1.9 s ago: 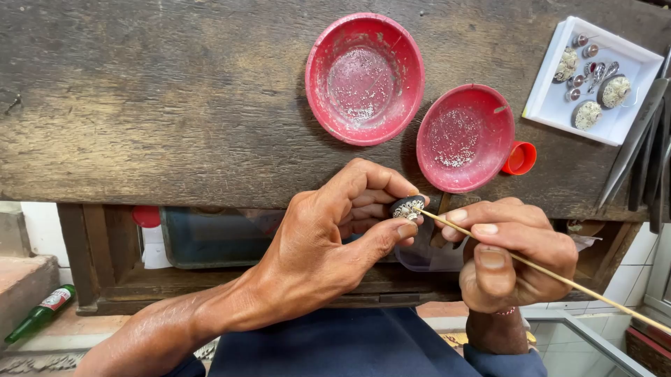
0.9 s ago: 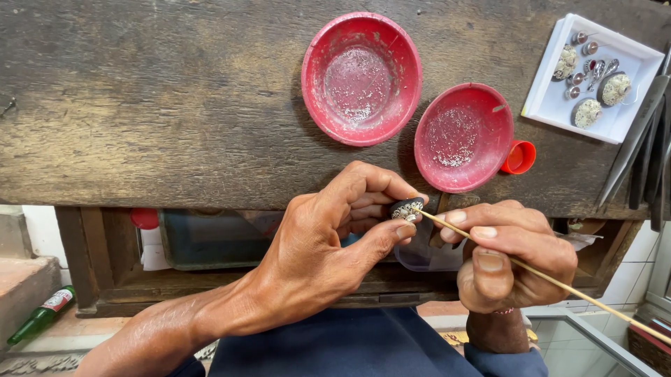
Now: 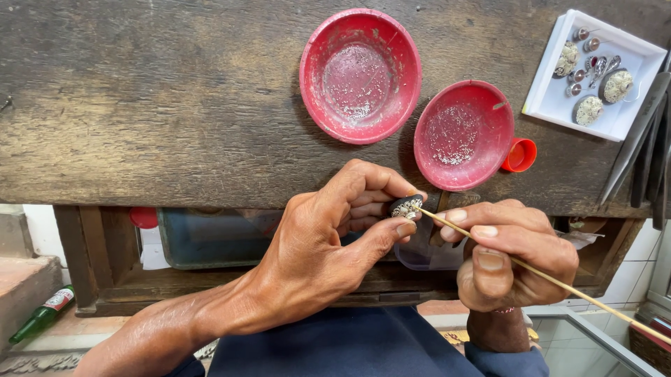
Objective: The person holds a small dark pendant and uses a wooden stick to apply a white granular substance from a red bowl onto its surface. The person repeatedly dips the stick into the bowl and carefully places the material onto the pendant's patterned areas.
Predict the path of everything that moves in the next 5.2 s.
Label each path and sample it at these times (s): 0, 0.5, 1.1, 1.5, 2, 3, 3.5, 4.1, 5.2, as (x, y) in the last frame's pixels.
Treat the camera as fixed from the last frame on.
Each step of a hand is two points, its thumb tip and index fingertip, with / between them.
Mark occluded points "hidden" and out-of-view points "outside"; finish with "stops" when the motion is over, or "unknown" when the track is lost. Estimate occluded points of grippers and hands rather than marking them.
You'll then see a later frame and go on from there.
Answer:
long thin wooden stick: (548, 276) (547, 275) (554, 277) (590, 231) (568, 217) (568, 217) (564, 249) (556, 254) (553, 255)
right hand: (484, 236)/(476, 234) (481, 239)/(476, 232) (486, 235)/(479, 231) (552, 199)/(542, 195) (525, 192)/(514, 189) (522, 192)/(506, 188) (534, 237)/(519, 223) (509, 232)/(486, 219) (507, 232)/(485, 221)

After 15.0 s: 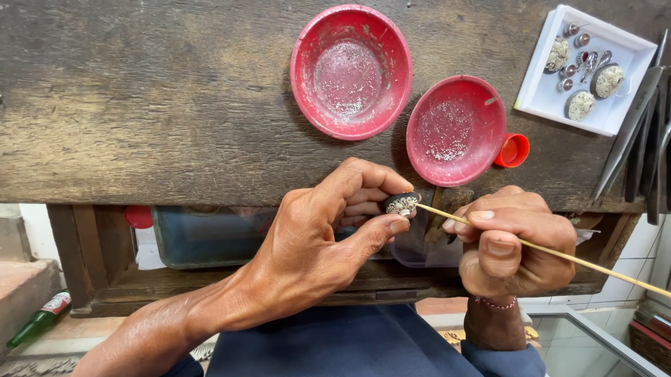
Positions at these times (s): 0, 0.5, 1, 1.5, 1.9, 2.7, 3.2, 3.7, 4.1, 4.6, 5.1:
long thin wooden stick: (549, 250) (549, 250) (551, 249) (553, 243) (556, 234) (637, 218) (635, 217) (631, 215) (634, 216) (559, 258) (553, 264)
left hand: (402, 225)/(403, 188) (402, 223)/(405, 190) (402, 225)/(405, 192) (404, 235)/(409, 202) (405, 235)/(409, 201) (403, 225)/(407, 189) (400, 229)/(404, 191) (400, 230)/(405, 190) (403, 227)/(406, 188) (406, 218)/(412, 183) (410, 221)/(412, 185)
right hand: (500, 229)/(479, 217) (496, 228)/(478, 217) (504, 227)/(481, 215) (508, 223)/(485, 211) (514, 220)/(493, 210) (611, 178)/(583, 184) (587, 170)/(571, 175) (588, 170)/(571, 177) (609, 184)/(586, 186) (527, 245)/(501, 221) (512, 242)/(489, 225)

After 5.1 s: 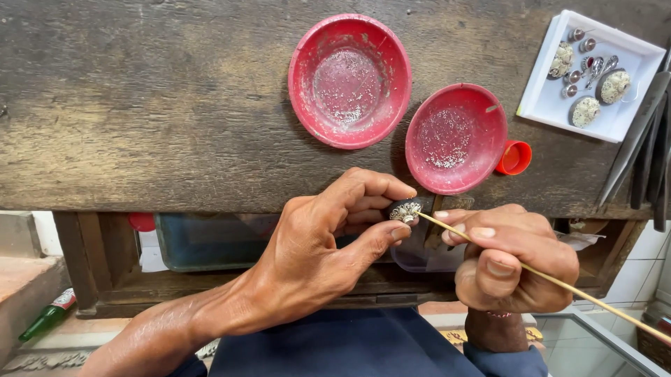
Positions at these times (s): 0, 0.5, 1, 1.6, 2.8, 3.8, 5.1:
long thin wooden stick: (548, 278) (543, 281) (548, 279) (544, 268) (550, 262) (547, 261) (643, 231)
right hand: (507, 255)/(485, 235) (494, 253)/(473, 234) (501, 252)/(480, 235) (494, 237)/(473, 224) (499, 239)/(475, 226) (497, 238)/(474, 225) (605, 185)/(583, 185)

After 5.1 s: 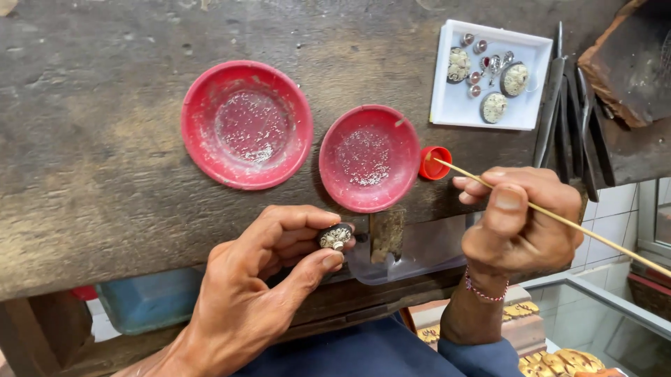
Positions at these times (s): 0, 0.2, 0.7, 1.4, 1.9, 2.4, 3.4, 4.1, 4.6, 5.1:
long thin wooden stick: (557, 217) (556, 214) (555, 217) (554, 226) (478, 281) (476, 281) (468, 276) (475, 272) (475, 266) (474, 265)
right hand: (515, 179)/(502, 179) (507, 176)/(498, 177) (500, 173)/(488, 171) (532, 204)/(512, 195) (433, 265)/(426, 248) (423, 262)/(414, 247) (423, 259)/(410, 244) (430, 257)/(418, 234) (424, 249)/(413, 229) (425, 249)/(415, 232)

